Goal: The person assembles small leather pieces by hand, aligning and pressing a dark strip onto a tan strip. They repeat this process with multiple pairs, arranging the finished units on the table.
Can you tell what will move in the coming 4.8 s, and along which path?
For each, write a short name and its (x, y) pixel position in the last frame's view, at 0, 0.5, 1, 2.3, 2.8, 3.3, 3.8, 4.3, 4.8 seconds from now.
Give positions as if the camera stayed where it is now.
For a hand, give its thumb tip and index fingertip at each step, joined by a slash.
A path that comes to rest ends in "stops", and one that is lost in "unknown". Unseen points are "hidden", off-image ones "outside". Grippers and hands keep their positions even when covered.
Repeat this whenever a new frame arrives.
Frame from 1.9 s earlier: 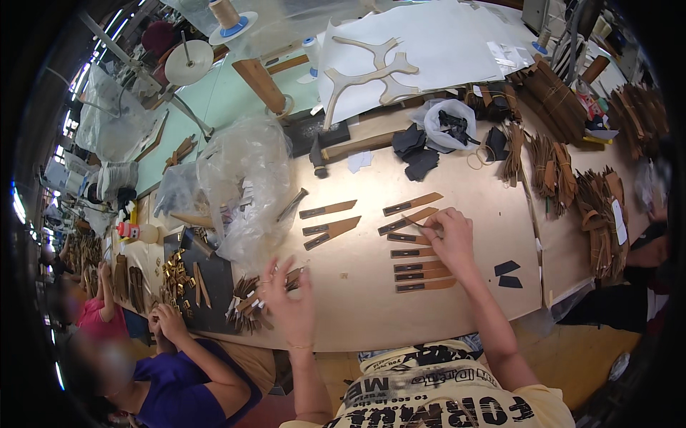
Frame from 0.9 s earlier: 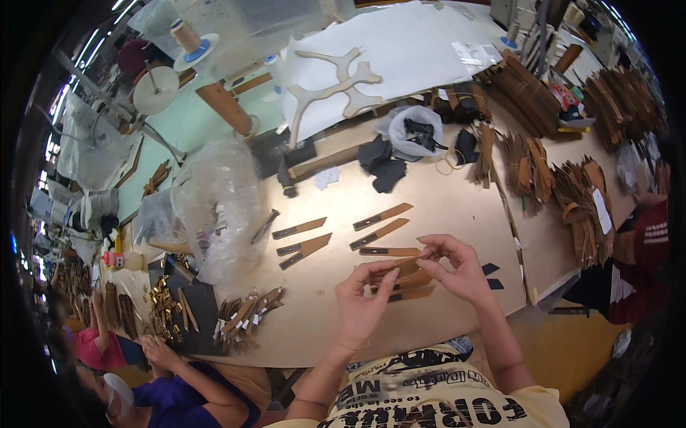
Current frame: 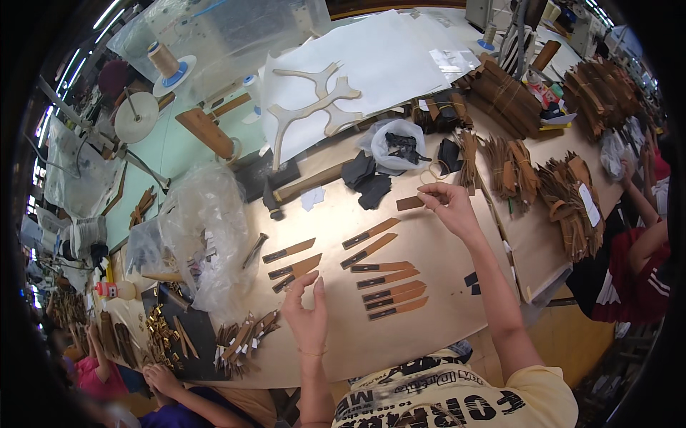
short brown leather piece: (412, 202) (333, 156) stops
tan leather strip with dark end: (294, 278) (294, 278) (298, 273) (433, 304) (472, 288) (467, 282) stops
left hand: (318, 282)/(316, 277) (329, 287)/(326, 280) (300, 281)/(295, 275) (417, 308)/(424, 305) (452, 298)/(453, 291) (445, 294)/(452, 287) stops
right hand: (421, 197)/(420, 192) (348, 153)/(346, 146) (362, 161)/(361, 156) (447, 305)/(442, 282) (484, 285)/(485, 273) (478, 280)/(480, 268) stops

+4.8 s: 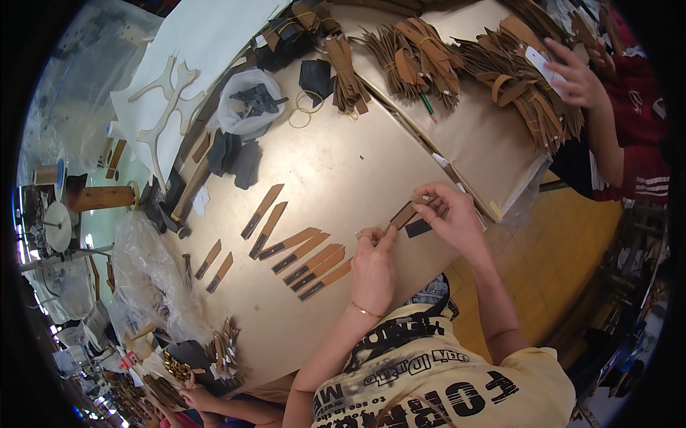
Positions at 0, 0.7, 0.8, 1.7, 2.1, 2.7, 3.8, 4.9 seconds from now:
tan leather strip with dark end: (402, 218) (404, 215) (397, 218) (396, 212) (404, 208) (401, 210) (401, 210) (388, 202)
small white paper slip: hidden hidden hidden hidden hidden (202, 204) (385, 222) hidden
left hand: (385, 247)/(393, 226) (385, 238)/(390, 223) (380, 233)/(382, 214) (383, 224)/(377, 220) (232, 208)/(228, 203) (210, 207)/(205, 209) (377, 213)/(377, 214) (369, 237)/(361, 224)

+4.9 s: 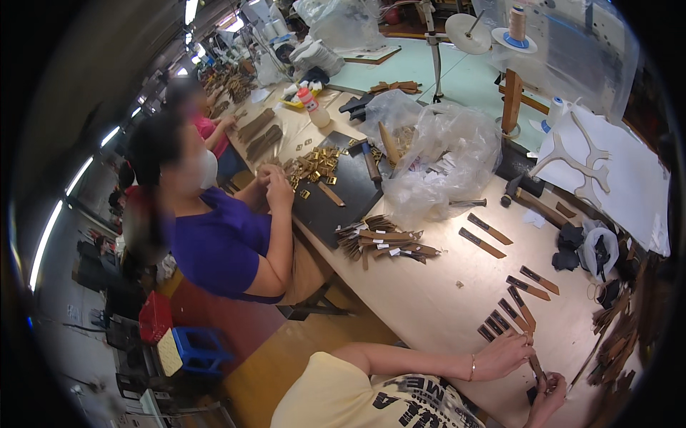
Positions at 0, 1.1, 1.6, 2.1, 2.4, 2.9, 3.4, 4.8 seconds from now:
tan leather strip with dark end: (536, 366) (389, 237) hidden hidden hidden hidden hidden hidden
tan leather strip with dark end: (482, 243) (482, 243) (488, 245) (526, 360) (535, 391) (537, 380) stops
left hand: (522, 363)/(529, 354) (396, 228)/(393, 221) (471, 240)/(475, 237) (513, 347)/(513, 348) (520, 386)/(520, 386) (517, 370)/(521, 369) (518, 369)/(523, 369) (509, 375)/(523, 370)
right hand: (546, 381)/(556, 375) (529, 360)/(540, 351) (534, 411)/(544, 407) (517, 392)/(534, 383) (528, 399)/(544, 386) (532, 390)/(550, 383) stops

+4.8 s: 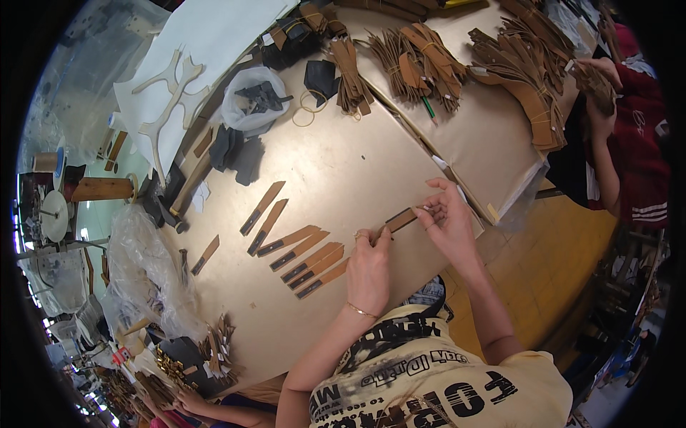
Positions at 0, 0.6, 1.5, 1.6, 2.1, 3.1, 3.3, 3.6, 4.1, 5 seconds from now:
small white paper slip: hidden hidden hidden hidden hidden (206, 197) (203, 196) (301, 213) (388, 223) (397, 207)
left hand: (382, 250)/(383, 227) (376, 239)/(381, 220) (388, 230)/(384, 224) (387, 230)/(386, 222) (389, 240)/(389, 221) (207, 201)/(205, 202) (206, 207)/(205, 208) (291, 224)/(300, 209) (374, 239)/(382, 228) (400, 249)/(388, 222)
right hand: (419, 212)/(427, 185) (415, 235)/(402, 216) (407, 216)/(407, 208) (410, 213)/(410, 206) (408, 212)/(410, 209) (408, 211)/(410, 206) (408, 212)/(410, 207) (406, 214)/(407, 209) (403, 215)/(403, 206) (420, 214)/(419, 201)

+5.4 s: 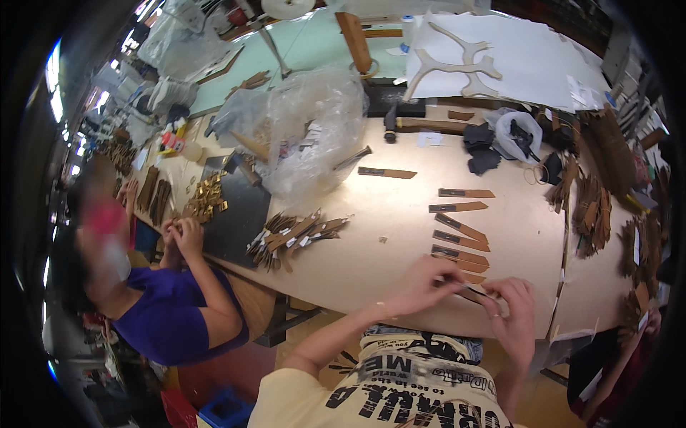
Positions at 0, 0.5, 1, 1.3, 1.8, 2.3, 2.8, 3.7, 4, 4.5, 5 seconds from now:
tan leather strip with dark end: (472, 289) (267, 236) hidden hidden hidden hidden hidden hidden hidden hidden hidden
stack of black pieces: (483, 160) (483, 160) (483, 160) (483, 160) (487, 168) (517, 282) (519, 278) (514, 257) (513, 253) (507, 245) (503, 218)
left hand: (458, 287)/(460, 284) (269, 231)/(258, 224) (466, 164)/(465, 154) (475, 171)/(474, 155) (478, 167)/(477, 161) (514, 285)/(518, 293) (515, 271)/(515, 285) (509, 243)/(515, 257) (506, 246)/(507, 255) (503, 236)/(502, 241) (502, 209)/(501, 219)
right hand: (481, 301)/(487, 291) outside outside (595, 334)/(600, 327) (573, 293)/(575, 281) (520, 286)/(531, 270) (527, 280)/(537, 272) (528, 264)/(535, 261) (519, 258)/(526, 257) (531, 260)/(538, 264) (527, 245)/(530, 251)

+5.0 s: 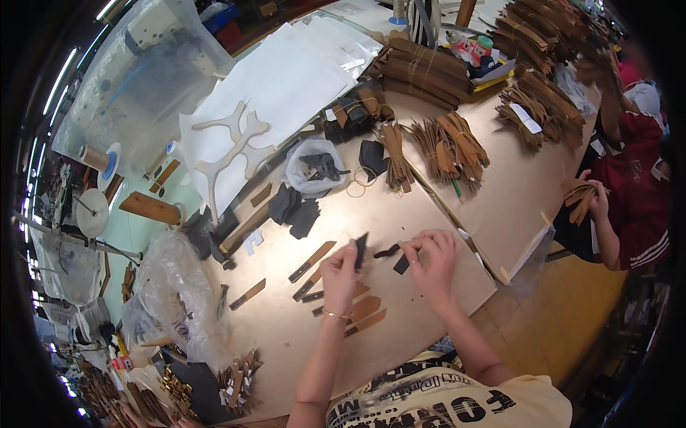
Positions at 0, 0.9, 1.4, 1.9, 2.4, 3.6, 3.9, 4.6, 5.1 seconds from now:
stack of black pieces: (359, 250) (376, 244) (365, 251) (395, 252) (377, 252) (313, 205) (306, 198) hidden hidden
small black piece: (387, 251) (383, 226) stops
left hand: (353, 243)/(363, 246) (383, 257)/(385, 244) (367, 256)/(360, 250) (388, 279)/(391, 267) (366, 250)/(367, 251) (187, 350)/(182, 341) (192, 366)/(185, 358) (175, 354)/(174, 347) (164, 384)/(156, 380)
right hand: (402, 247)/(410, 248) (406, 248)/(413, 248) (405, 245)/(413, 247) (410, 264)/(412, 255) (398, 265)/(392, 255) (320, 220)/(316, 215) (312, 207)/(308, 201) (300, 207)/(286, 192) (293, 204)/(287, 189)

